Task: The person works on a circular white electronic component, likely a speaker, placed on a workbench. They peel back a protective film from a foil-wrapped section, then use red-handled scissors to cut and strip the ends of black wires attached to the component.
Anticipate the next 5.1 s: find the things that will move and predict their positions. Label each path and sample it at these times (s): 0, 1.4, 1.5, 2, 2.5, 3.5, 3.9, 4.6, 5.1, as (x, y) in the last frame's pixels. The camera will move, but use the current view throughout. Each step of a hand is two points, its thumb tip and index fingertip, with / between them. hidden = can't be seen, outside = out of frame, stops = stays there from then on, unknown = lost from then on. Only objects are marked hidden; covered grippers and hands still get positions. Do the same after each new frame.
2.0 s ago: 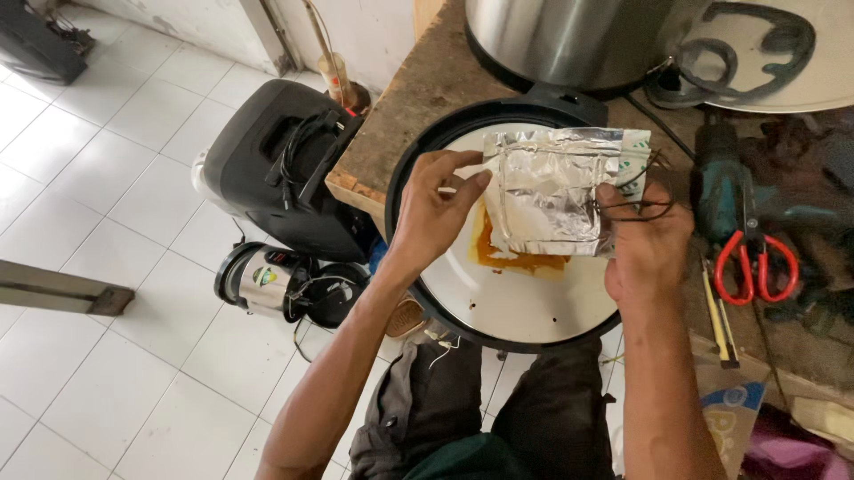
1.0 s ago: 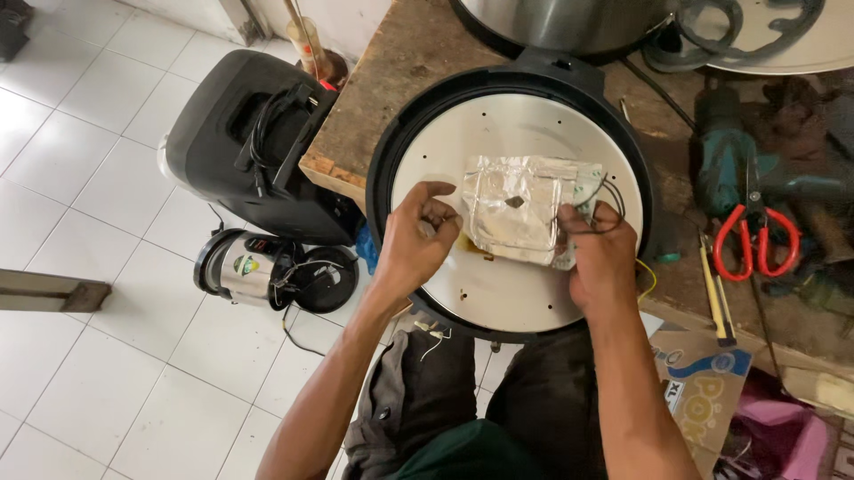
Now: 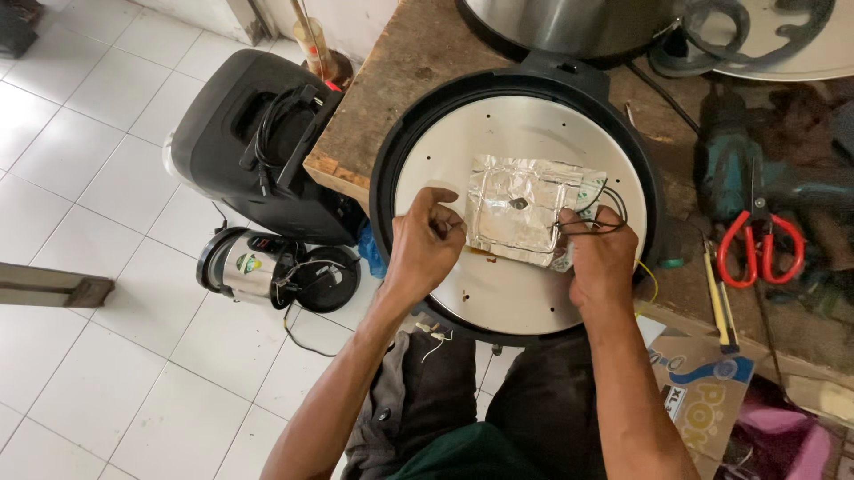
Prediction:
silver foil heating pad with black leads: (522, 208) (518, 215) (518, 213) (518, 214) (517, 214) (538, 213) (536, 212) (531, 186) (514, 179)
white backing paper with green print: (591, 195) (586, 197) (589, 194) (589, 195) (588, 198) (587, 211) (587, 210) (548, 191) (524, 175)
yellow wire: (653, 280) (653, 280) (653, 280) (653, 280) (653, 280) (653, 280) (653, 280) (632, 270) (618, 264)
left hand: (457, 231)/(456, 202) (477, 226)/(487, 166) (476, 236)/(488, 165) (479, 265)/(487, 164) (498, 210)/(497, 170) (559, 250)/(526, 152) (558, 240)/(527, 153) (532, 237)/(532, 169) (511, 198)/(500, 217)
right hand: (566, 208)/(577, 218) (565, 218)/(577, 228) (561, 217)/(574, 226) (558, 212)/(572, 220) (567, 220)/(577, 229) (578, 230)/(586, 223) (588, 220)/(596, 212) (574, 173)/(576, 144) (668, 310)/(667, 282)

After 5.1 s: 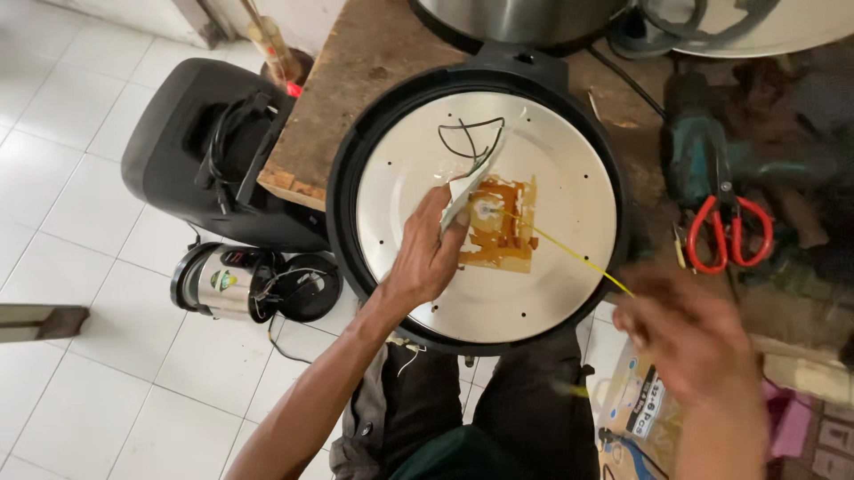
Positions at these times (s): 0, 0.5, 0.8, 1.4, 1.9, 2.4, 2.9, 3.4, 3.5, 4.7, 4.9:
silver foil heating pad with black leads: (464, 187) (456, 181) (457, 181) (459, 181) (476, 204) (480, 210) (462, 208) (471, 209) (468, 211) (475, 226) (481, 218)
white backing paper with green print: (475, 181) (467, 172) (468, 172) (472, 168) (512, 178) (534, 190) (529, 203) (535, 206) (532, 207) (526, 216) (525, 218)
yellow wire: (584, 260) (638, 234) (582, 225) (513, 264) (500, 263) (433, 171) (353, 140) (451, 154) (446, 156) (502, 199) (595, 137)
left hand: (462, 208)/(455, 226) (453, 204)/(462, 210) (459, 207)/(464, 199) (458, 207)/(463, 187) (445, 190)/(434, 157) (387, 150)/(377, 136) (245, 64)/(200, 42) (417, 86)/(402, 68) (414, 91)/(400, 75) (484, 236)/(476, 182) (486, 237)/(475, 177)
right hand: (637, 305)/(635, 276) (744, 239)/(757, 212) (563, 226)/(556, 225) (525, 230)/(511, 231) (507, 220)/(512, 224) (530, 188)/(541, 213) (541, 205)/(553, 234) (548, 208)/(554, 228) (552, 213)/(566, 202) (450, 182)/(443, 191) (491, 149)/(483, 159)

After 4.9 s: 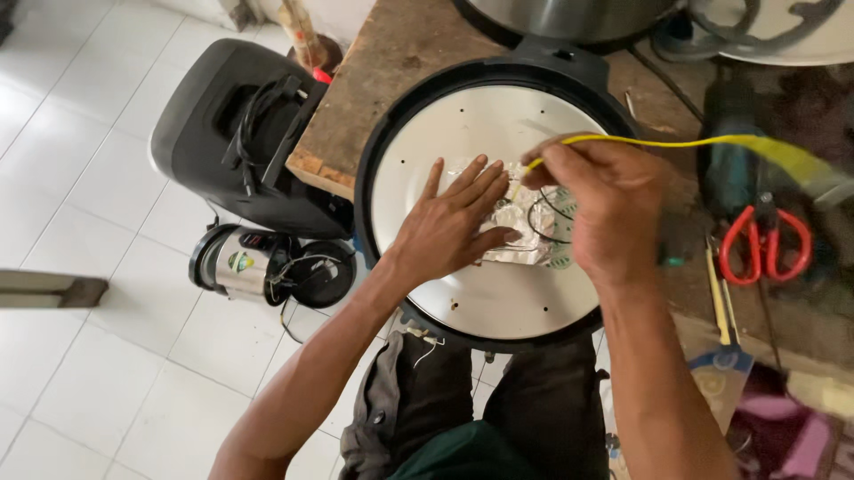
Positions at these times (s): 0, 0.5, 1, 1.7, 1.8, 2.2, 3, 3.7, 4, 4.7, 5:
silver foil heating pad with black leads: (512, 217) (516, 252) (520, 218) stops
white backing paper with green print: (560, 224) (560, 224) (560, 224) (584, 223) (585, 222) (587, 220) (603, 223) (605, 200) (612, 203) stops
yellow wire: (654, 143) (426, 156) (444, 250) stops
left hand: (517, 237)/(509, 176) (520, 238)/(508, 206) (511, 203)/(508, 201) (501, 203)/(503, 204) (501, 205)/(501, 206) (501, 207)/(501, 204) (505, 207)/(507, 208) (508, 205)/(510, 207) stops
right hand: (538, 148)/(529, 158) (459, 162)/(457, 168) (607, 231)/(618, 214) (587, 212)/(590, 229) (591, 215)/(594, 229) (602, 222)/(602, 230) (620, 226)/(640, 201) (591, 226)/(602, 216) (545, 219)/(562, 230) (544, 215)/(557, 228) (529, 210)/(559, 198)

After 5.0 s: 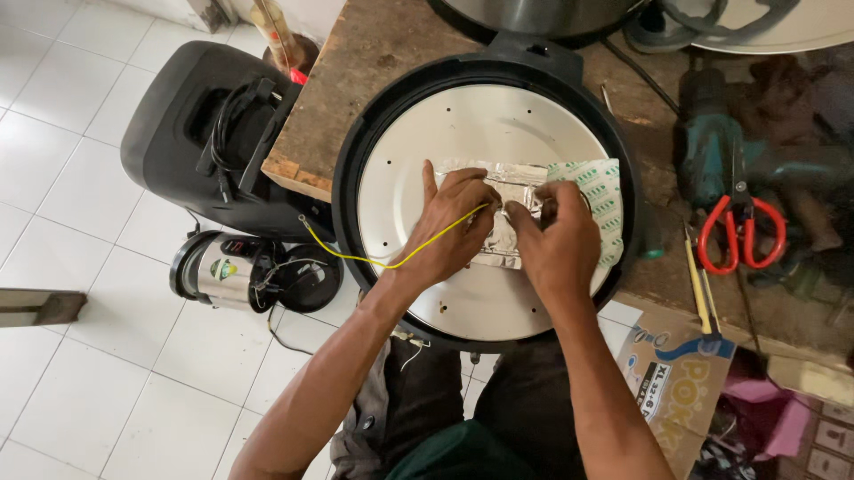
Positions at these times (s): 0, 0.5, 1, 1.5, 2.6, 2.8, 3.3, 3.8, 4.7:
silver foil heating pad with black leads: (499, 215) (497, 214) (503, 215) (511, 214) (484, 214) (484, 214) (484, 214) (474, 212) (445, 214)
white backing paper with green print: (594, 203) (594, 203) (591, 183) (578, 213) (583, 221) stops
left hand: (491, 210)/(493, 211) (494, 208)/(492, 209) (499, 228)/(503, 191) (509, 226)/(509, 177) (436, 292)/(450, 255) (431, 298)/(442, 262) (448, 276)/(455, 238) (465, 208)/(461, 161) (439, 190)/(448, 155)
right hand: (511, 208)/(540, 195) (506, 206)/(536, 194) (546, 200)/(551, 192) (599, 182)/(617, 182) (470, 301)/(470, 267) (491, 314)/(493, 279) (563, 284)/(570, 250) (497, 210)/(496, 176) (455, 192)/(454, 177)

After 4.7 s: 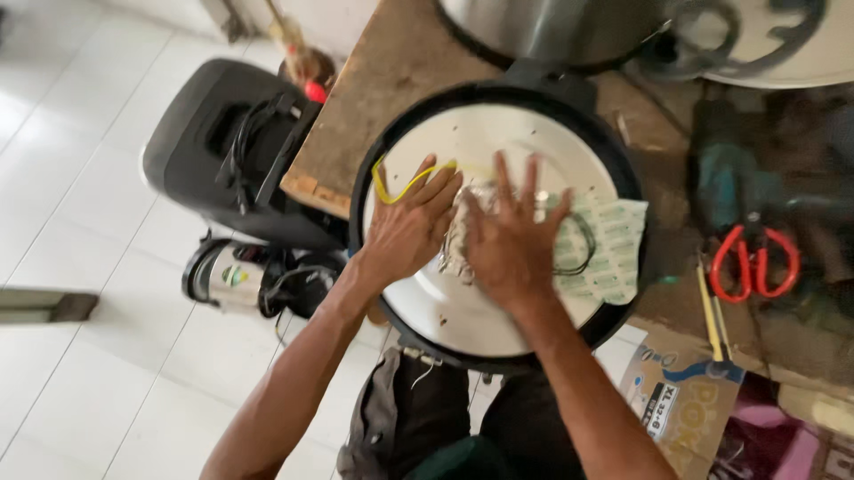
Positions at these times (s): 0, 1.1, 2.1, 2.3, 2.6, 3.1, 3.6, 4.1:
silver foil heating pad with black leads: (460, 233) (467, 227) (483, 226) (489, 223) (485, 225) (505, 223) stops
white backing paper with green print: (600, 249) (600, 249) (600, 249) (600, 249) (600, 249) (600, 249) (600, 249) (594, 230)
left hand: (455, 210)/(464, 176) (442, 217)/(452, 175) (426, 229)/(424, 195) (426, 228)/(425, 195) (425, 227)/(424, 193) (429, 229)/(427, 194) (431, 228)/(430, 194) (490, 238)/(497, 207)
right hand: (471, 213)/(470, 198) (476, 233)/(480, 212) (425, 276)/(425, 256) (435, 262)/(435, 235) (446, 291)/(442, 267) (518, 282)/(520, 264) (513, 247)/(515, 225) (628, 237)/(661, 225)

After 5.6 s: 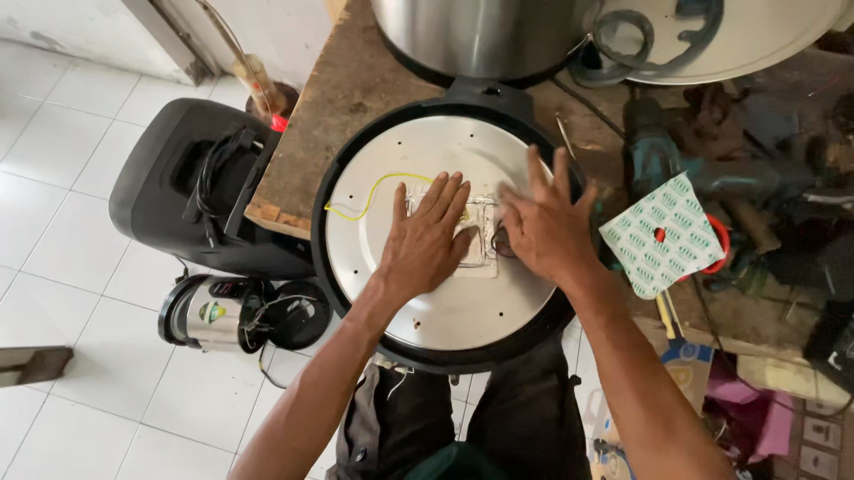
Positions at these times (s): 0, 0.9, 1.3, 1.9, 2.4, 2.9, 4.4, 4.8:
white backing paper with green print: (662, 235) (662, 235) (662, 235) (662, 235) (662, 235) (662, 235) (680, 276) (676, 272)
left hand: (474, 231)/(468, 184) (477, 228)/(467, 183) (477, 229)/(468, 183) (479, 232)/(468, 183) (479, 233)/(467, 179) (461, 289)/(446, 237) (509, 217)/(500, 205) (504, 219)/(497, 219)
right hand: (505, 210)/(501, 192) (485, 270)/(488, 247) (473, 262)/(482, 235) (487, 292)/(484, 270) (483, 238)/(487, 219) (480, 265)/(483, 244) (612, 329)/(654, 284) (635, 323)/(644, 292)

